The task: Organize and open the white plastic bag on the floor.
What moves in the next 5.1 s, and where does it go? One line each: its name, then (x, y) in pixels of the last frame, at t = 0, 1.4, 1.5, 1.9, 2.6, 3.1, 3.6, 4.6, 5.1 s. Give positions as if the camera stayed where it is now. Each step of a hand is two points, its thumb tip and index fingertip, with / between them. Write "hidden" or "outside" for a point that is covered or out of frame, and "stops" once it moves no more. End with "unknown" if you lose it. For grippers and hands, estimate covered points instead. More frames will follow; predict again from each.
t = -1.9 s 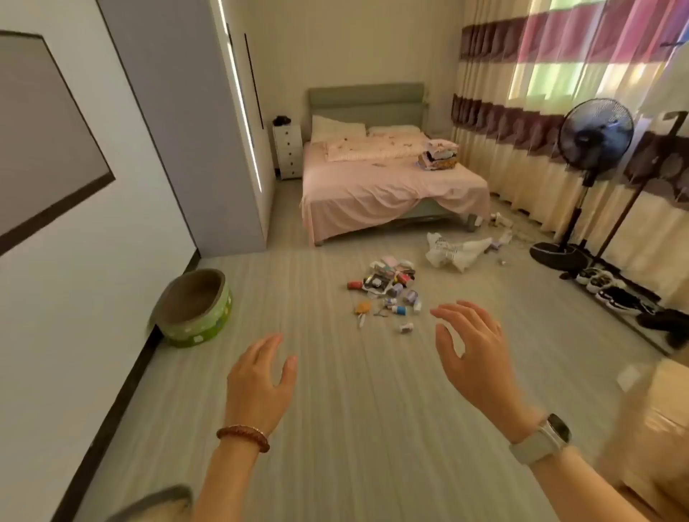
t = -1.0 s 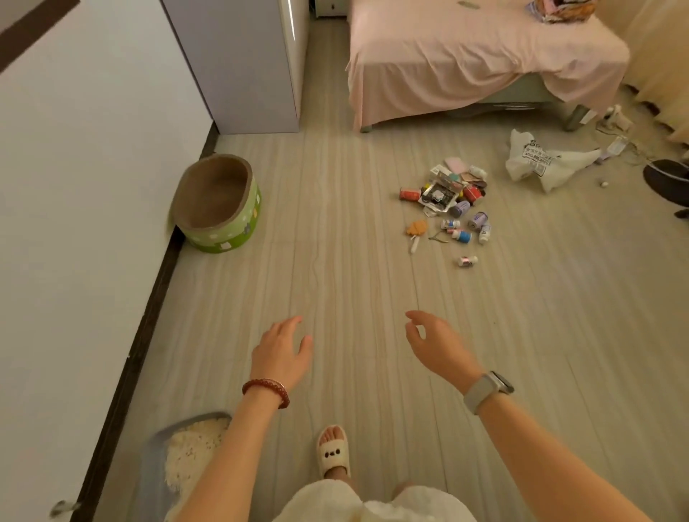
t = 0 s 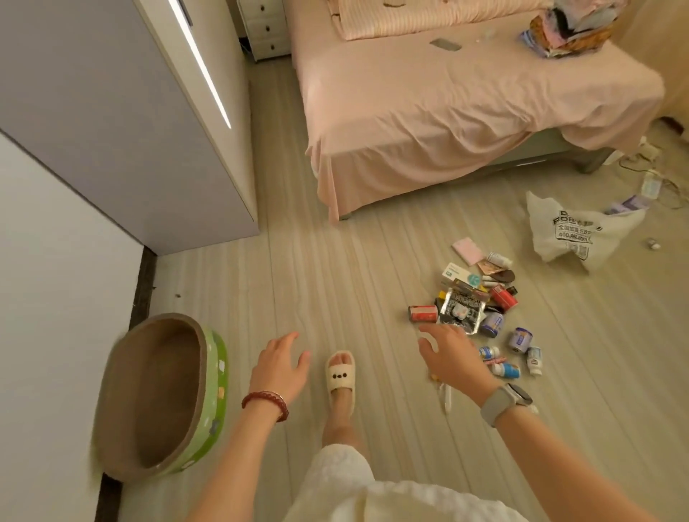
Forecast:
white printed plastic bag: (577, 232) (577, 232) (577, 232) (577, 232) (577, 232) (577, 232) (577, 232) (608, 267) (605, 263)
left hand: (305, 349)/(295, 330) (506, 58)/(510, 61) (520, 49)/(523, 53) (597, 48)/(600, 54) outside outside (679, 231)/(680, 244) (618, 272)/(633, 285) (630, 281)/(628, 283)
right hand: (421, 337)/(418, 324) (539, 89)/(542, 98) (552, 77)/(554, 87) (618, 73)/(618, 85) outside outside (634, 219)/(625, 232) (625, 280)/(624, 284) (616, 250)/(609, 267)

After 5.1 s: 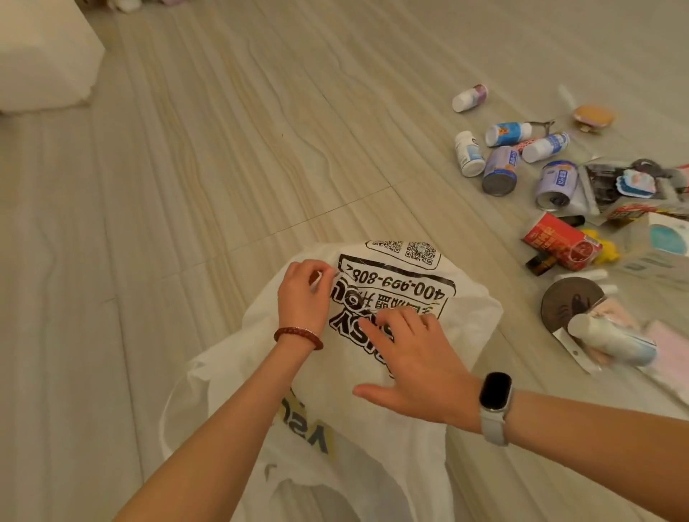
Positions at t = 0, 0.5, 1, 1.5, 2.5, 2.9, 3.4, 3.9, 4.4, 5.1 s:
white printed plastic bag: (344, 371) (356, 380) (352, 351) (361, 338) (349, 324) (340, 358) (351, 362) (338, 345) (273, 309) (339, 359)
left hand: (332, 265)/(332, 266) (290, 352)/(278, 322) (383, 316)/(357, 332) (327, 260)/(330, 242) (276, 269)/(283, 249) (357, 334)/(322, 338) (321, 271)/(325, 273) (350, 315)/(322, 272) (275, 183)/(286, 191) (284, 258)/(257, 221)
right hand: (354, 383)/(366, 324) (418, 358)/(396, 343) (402, 309)/(398, 295) (388, 334)/(405, 280) (431, 276)/(425, 280) (422, 269)/(419, 270) (399, 332)/(398, 260) (401, 254)/(403, 253) (383, 282)/(383, 255) (394, 251)/(398, 256)

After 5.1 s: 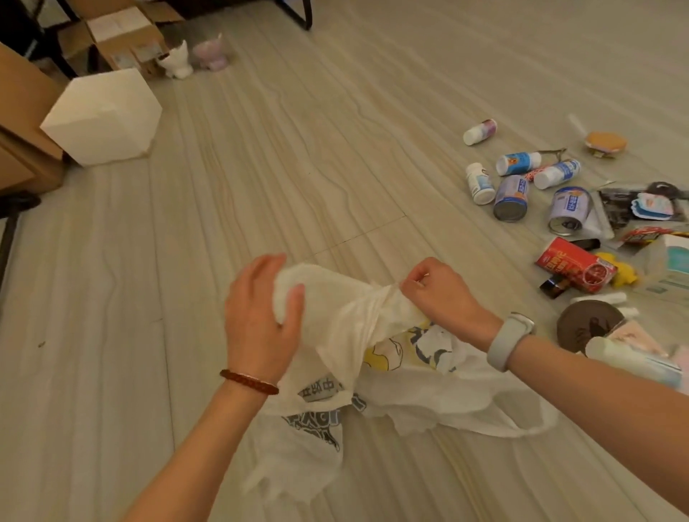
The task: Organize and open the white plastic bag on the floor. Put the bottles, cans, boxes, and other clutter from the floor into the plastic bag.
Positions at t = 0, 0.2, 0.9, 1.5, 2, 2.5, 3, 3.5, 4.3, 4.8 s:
white printed plastic bag: (350, 371) (354, 368) (361, 393) (365, 395) (378, 410) (374, 417) (378, 383) (401, 326) stops
white bottle with pale blue label: (634, 362) (634, 362) (634, 362) (634, 362) (634, 362) (634, 362) (634, 362) (634, 362) (650, 347) (412, 329)
pink spiral notebook: (679, 366) (679, 366) (679, 366) (679, 366) (679, 366) (679, 366) (679, 366) outside outside (546, 334)
left hand: (302, 281)/(280, 251) (344, 303)/(340, 311) (338, 362)/(315, 322) (326, 324)/(329, 324) (345, 337)/(341, 338) (359, 377)/(356, 349) (368, 369)/(363, 315) (453, 262)/(442, 238) (644, 364)/(649, 325) (417, 348)/(396, 309)
right hand: (399, 275)/(403, 279) (384, 276)/(390, 273) (412, 303)/(429, 306) (408, 329)/(388, 313) (391, 363)/(375, 336) (406, 385)/(387, 354) (422, 362)/(389, 321) (516, 261)/(497, 239) (682, 395)/outside (543, 316)/(539, 312)

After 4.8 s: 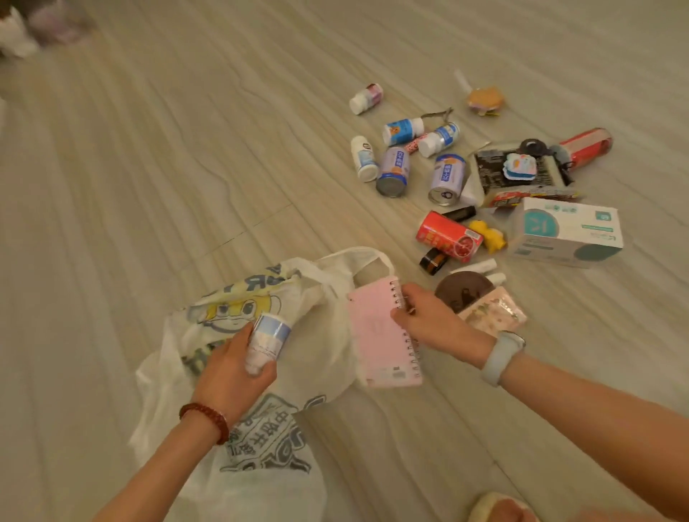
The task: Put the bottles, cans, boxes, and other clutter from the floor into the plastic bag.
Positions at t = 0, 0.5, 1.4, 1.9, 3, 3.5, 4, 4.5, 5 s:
white bottle with pale blue label: (266, 343) (228, 339) (242, 340) hidden hidden hidden hidden hidden hidden
pink spiral notebook: (383, 333) (273, 325) (289, 303) stops
round brown coaster with coffee cup design: (463, 291) (463, 291) (465, 294) (266, 339) (222, 359) stops
peach illustrated packet: (493, 314) (493, 314) (478, 335) (343, 310) (289, 328) stops
small amber jar with black lid: (434, 260) (434, 260) (434, 260) (434, 260) (436, 256) (329, 298) (297, 290) (266, 282) (266, 282)
small white bottle with clear cap: (494, 279) (494, 279) (494, 279) (494, 279) (468, 306) (385, 296) (306, 303) stops
red food can: (450, 237) (450, 237) (450, 237) (450, 237) (450, 237) (450, 237) (450, 237) (439, 240) (425, 287)
slim white tube: (477, 267) (477, 267) (477, 267) (477, 267) (477, 267) (477, 267) (477, 267) (477, 267) (470, 290)
left hand: (274, 361)/(256, 321) (251, 361)/(220, 329) (451, 296)/(435, 281) (245, 317)/(249, 309) (445, 269)/(427, 248) (339, 311)/(328, 290) (292, 321)/(270, 303) (386, 286)/(384, 248) (418, 292)/(429, 258)
right hand: (391, 309)/(392, 303) (295, 312)/(288, 293) (482, 322)/(491, 291) (363, 285)/(355, 286) (470, 316)/(472, 302) (382, 296)/(373, 286) (344, 287)/(328, 270) (445, 253)/(450, 237) (480, 293)/(473, 278)

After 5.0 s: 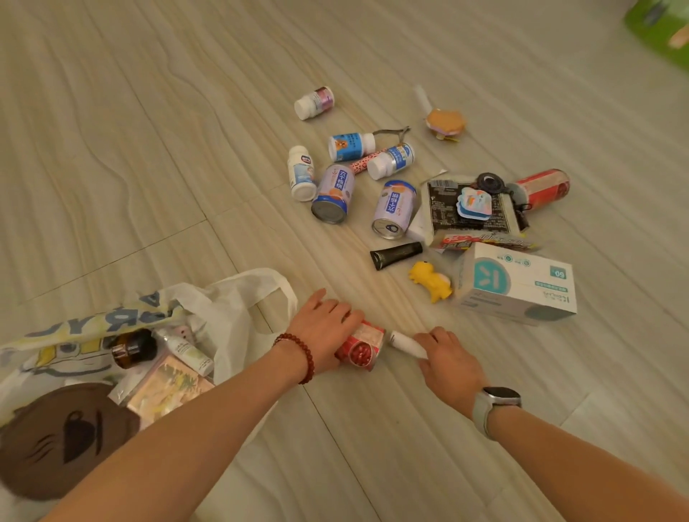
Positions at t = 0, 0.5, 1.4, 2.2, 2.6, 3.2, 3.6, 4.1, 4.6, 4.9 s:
white printed plastic bag: (124, 393) (124, 393) (93, 437) (95, 398) (110, 381) (124, 369) stops
red food can: (355, 341) (136, 371) (78, 426) (120, 326) (153, 298) (139, 308) stops
slim white tube: (409, 346) (234, 348) (190, 325) stops
black squeeze tube: (396, 254) (396, 254) (396, 254) (396, 254) (396, 254) (396, 254) (400, 253) (312, 298) (70, 412) (78, 412)
yellow toy figure: (431, 281) (431, 281) (431, 281) (431, 281) (431, 281) (431, 281) (411, 286) (371, 304) (181, 360) (138, 374)
left hand: (346, 348)/(362, 306) (169, 388)/(115, 345) (107, 452)/(57, 399) (135, 362)/(96, 318) (155, 329)/(128, 309) (285, 269)/(289, 249) (395, 264)/(388, 240) (300, 310)/(304, 280) (79, 430)/(45, 428) (67, 390)/(41, 376)
right hand: (419, 353)/(414, 331) (227, 367)/(231, 351) (156, 325)/(149, 290) (119, 291)/(126, 267) (174, 268)/(165, 257) (373, 285)/(369, 259) (421, 300)/(416, 273) (376, 311)/(369, 282) (166, 372)/(171, 342) (141, 368)/(124, 342)

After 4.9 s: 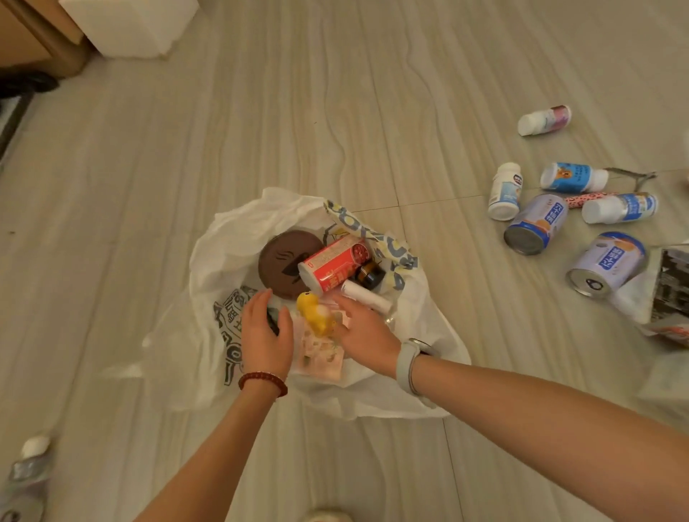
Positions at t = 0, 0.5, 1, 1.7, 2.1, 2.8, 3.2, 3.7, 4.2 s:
white and teal box: outside outside outside (676, 371) (439, 307) (290, 324) (288, 301) stops
silver, black and red snack pouch: (669, 291) (669, 291) (685, 302) (489, 245) (282, 133) (220, 172) (235, 166) (335, 201) (356, 253)
left hand: (283, 306)/(269, 288) (588, 309)/(589, 273) outside (573, 152)/(593, 164) (228, 57)/(247, 65) (143, 109)/(160, 110) (168, 120)/(183, 118) (301, 161)/(313, 164) (236, 247)/(187, 212)
right hand: (334, 315)/(326, 289) outside/(681, 292) outside (672, 397)/(681, 313) (441, 337)/(447, 248) (300, 354)/(307, 315) (305, 327)/(304, 277) (345, 166)/(316, 211) (388, 233)/(386, 223)

